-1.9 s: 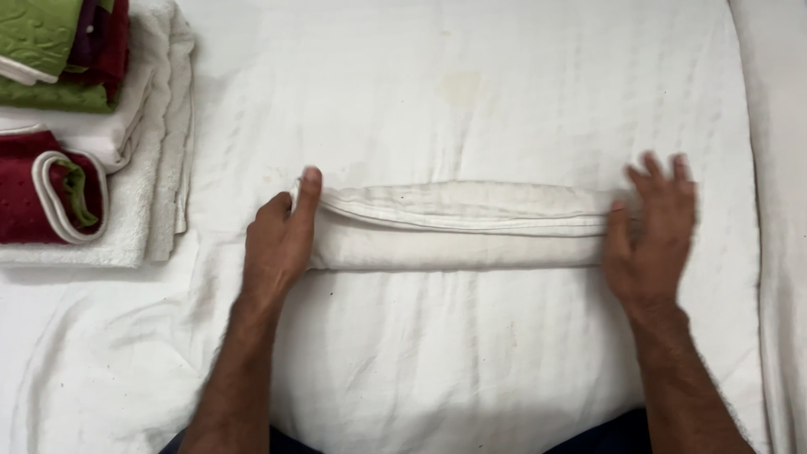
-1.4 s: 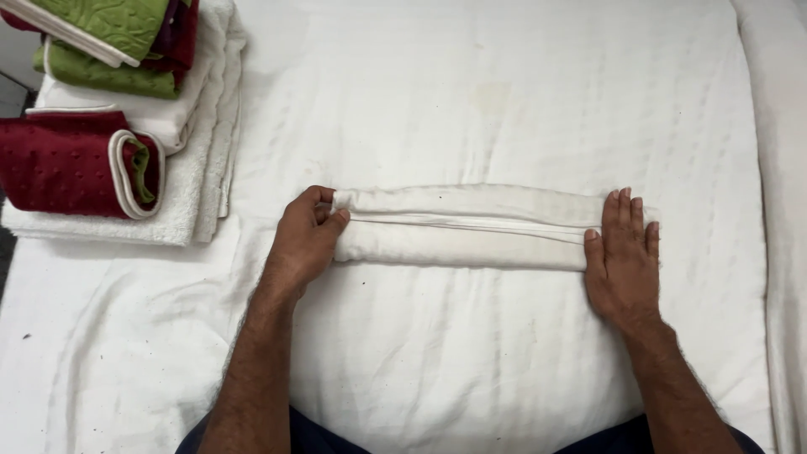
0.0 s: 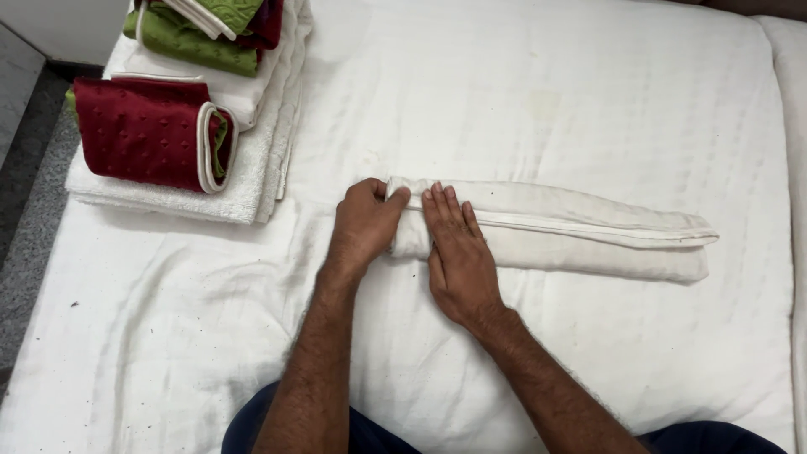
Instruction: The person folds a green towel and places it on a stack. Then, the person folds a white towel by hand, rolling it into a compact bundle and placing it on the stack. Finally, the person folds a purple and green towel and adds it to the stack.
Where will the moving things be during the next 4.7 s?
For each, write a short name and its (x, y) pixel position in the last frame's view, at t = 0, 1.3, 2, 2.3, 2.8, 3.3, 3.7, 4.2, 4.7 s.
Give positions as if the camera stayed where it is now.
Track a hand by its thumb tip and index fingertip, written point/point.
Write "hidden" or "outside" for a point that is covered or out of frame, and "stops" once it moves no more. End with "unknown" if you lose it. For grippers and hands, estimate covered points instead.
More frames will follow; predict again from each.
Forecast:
white cotton towel: (542, 230) (575, 227) (579, 229) (579, 229) (545, 225) (551, 223) (559, 223) (570, 217) (572, 230)
left hand: (403, 185)/(392, 203) (481, 209)/(482, 173) (484, 228)/(483, 178) (482, 217)/(449, 197) (456, 211)/(431, 186) (453, 211)/(429, 175) (494, 214)/(464, 168) (540, 243)/(525, 185) (496, 215)/(474, 195)
right hand: (443, 248)/(427, 192) (499, 200)/(483, 192) (471, 230)/(494, 186) (489, 224)/(500, 184) (476, 219)/(472, 171) (528, 213)/(502, 167) (553, 203)/(493, 172) (578, 219)/(559, 184) (510, 236)/(526, 197)

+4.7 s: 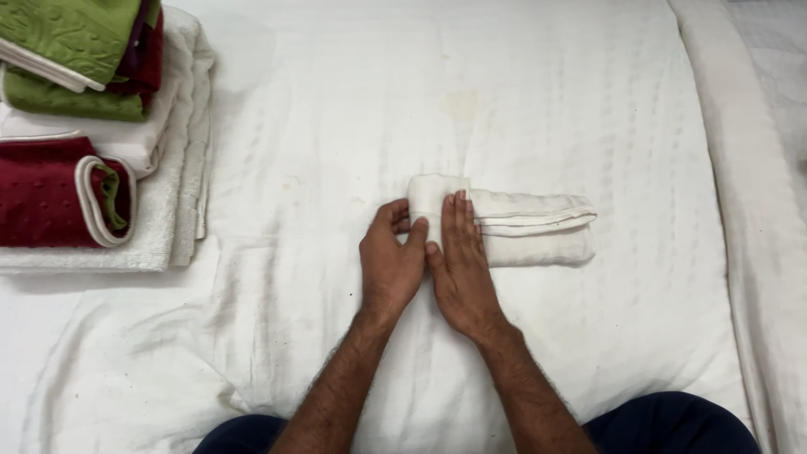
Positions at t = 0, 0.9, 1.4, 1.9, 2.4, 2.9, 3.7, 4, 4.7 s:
white cotton towel: (494, 224) (472, 226) (463, 229) (476, 218) (492, 221) (496, 223) (483, 227) (389, 203) (329, 136)
left hand: (420, 219)/(401, 202) (431, 222)/(404, 215) (422, 224)/(395, 212) (493, 254)/(449, 185) (501, 272)/(476, 185) (479, 237)/(450, 207) (466, 205)/(456, 197) (395, 189)/(372, 168) (287, 171)/(259, 158)
right hand: (432, 239)/(449, 197) (482, 239)/(490, 200) (449, 212)/(444, 185) (535, 213)/(463, 194) (503, 238)/(501, 207) (505, 249)/(518, 219) (514, 231)/(485, 223) (422, 210)/(406, 200) (342, 133)/(338, 143)

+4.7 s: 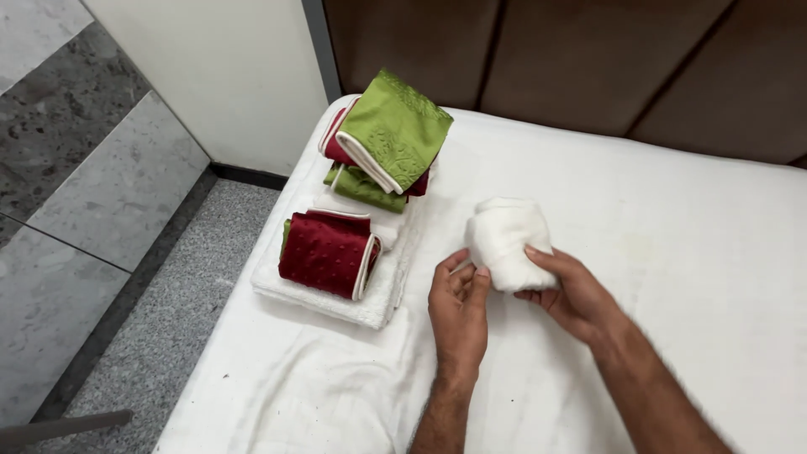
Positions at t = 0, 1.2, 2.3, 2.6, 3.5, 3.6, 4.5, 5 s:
white cotton towel: (511, 243) (450, 238) (508, 264) (592, 300) (565, 316) (533, 287) (435, 211) (436, 232)
left hand: (485, 270)/(452, 249) (471, 289)/(432, 242) (506, 295)/(467, 258) (590, 363)/(582, 308) (554, 355)/(569, 327) (514, 316)/(505, 282) (456, 266)/(424, 240) (452, 288)/(443, 266)
right hand: (531, 247)/(511, 248) (488, 273)/(471, 228) (542, 295)/(528, 276) (587, 322)/(590, 303) (574, 307)/(573, 288) (554, 280)/(542, 264) (436, 253)/(427, 204) (458, 257)/(453, 236)

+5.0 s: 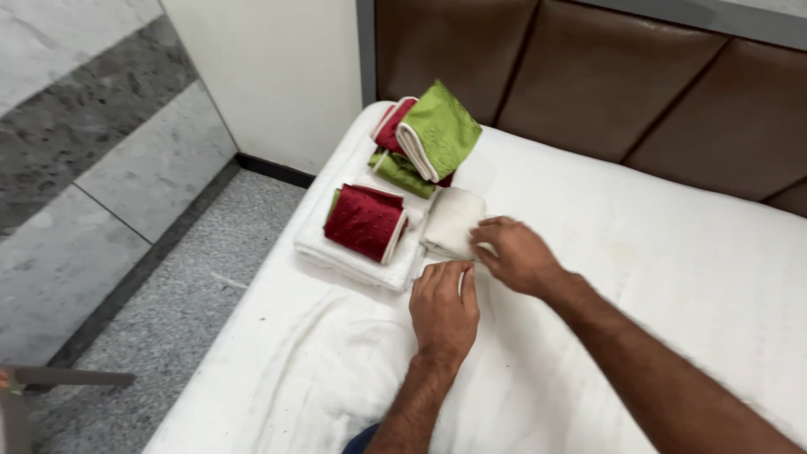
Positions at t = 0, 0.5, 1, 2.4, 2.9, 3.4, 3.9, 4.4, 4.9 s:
purple and green cloth with cream satin back: (439, 131) (427, 116) (440, 107) (553, 342) (596, 356) (612, 376) (615, 370) (630, 343) (609, 300)
left hand: (469, 271)/(462, 252) (411, 104)/(397, 86) (439, 135)/(432, 124) (508, 327)/(513, 284) (523, 307)/(522, 296) (523, 305)/(514, 298) (541, 346)/(520, 317) (528, 272)/(527, 269) (527, 196)/(504, 175)
right hand: (473, 250)/(470, 232) (436, 141)/(442, 98) (440, 151)/(448, 112) (625, 382)/(627, 359) (694, 381)/(704, 368) (738, 380)/(744, 372) (733, 373)/(755, 364) (764, 339)/(773, 342) (727, 275)/(738, 284)

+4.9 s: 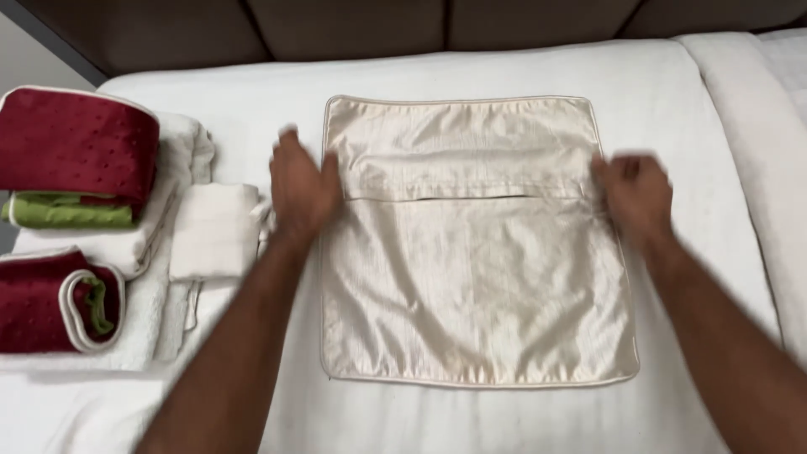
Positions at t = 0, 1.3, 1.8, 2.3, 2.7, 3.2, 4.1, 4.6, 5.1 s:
white cotton towel: (218, 232) (218, 232) (218, 232) (218, 232) (218, 232) (218, 232) (230, 235) (278, 292) (533, 403)
purple and green cloth with cream satin back: (473, 240) (478, 220) (682, 211) outside (778, 376) (772, 335) outside outside outside
left hand: (329, 152)/(293, 135) (314, 201)/(312, 214) (578, 144)/(578, 121) outside (723, 258)/(716, 258) (649, 247)/(625, 260) (280, 254)/(251, 207) (305, 327)/(276, 269) (495, 428)/(515, 373)
right hand: (597, 156)/(614, 160) (763, 222)/(752, 226) outside outside outside outside (282, 240)/(270, 199) (340, 297)/(333, 274) (594, 417)/(587, 384)

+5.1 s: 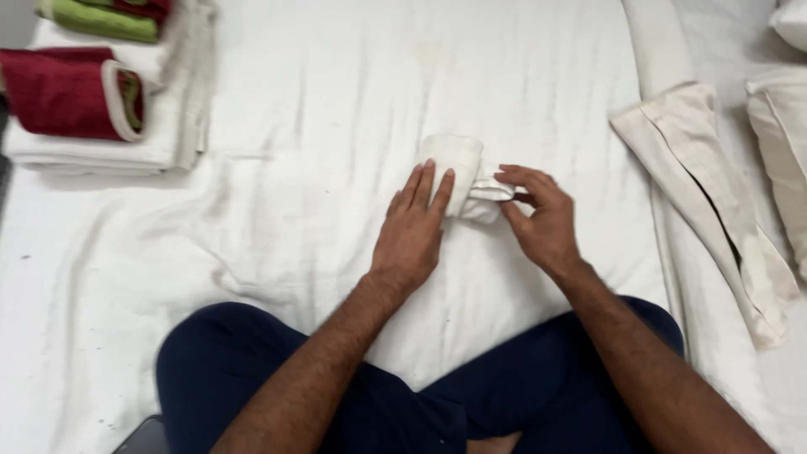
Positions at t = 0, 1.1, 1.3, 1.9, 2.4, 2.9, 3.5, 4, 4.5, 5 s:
white cotton towel: (459, 177) (468, 179) (479, 163) (480, 169) (464, 167) (450, 164) (459, 142) (465, 137) (462, 138) (437, 138)
left hand: (432, 220)/(448, 169) (460, 221)/(464, 162) (472, 219)/(475, 157) (482, 210)/(487, 155) (438, 168)/(413, 143) (396, 166)/(380, 160) (403, 155)/(393, 157) (422, 158)/(377, 119) (406, 171)/(412, 132) (356, 154)/(336, 131)
right hand: (500, 201)/(497, 175) (495, 195)/(496, 187) (512, 168)/(521, 153) (504, 177)/(506, 165) (507, 177)/(512, 167) (524, 172)/(523, 186) (532, 140)/(541, 131) (525, 144)/(539, 138) stops

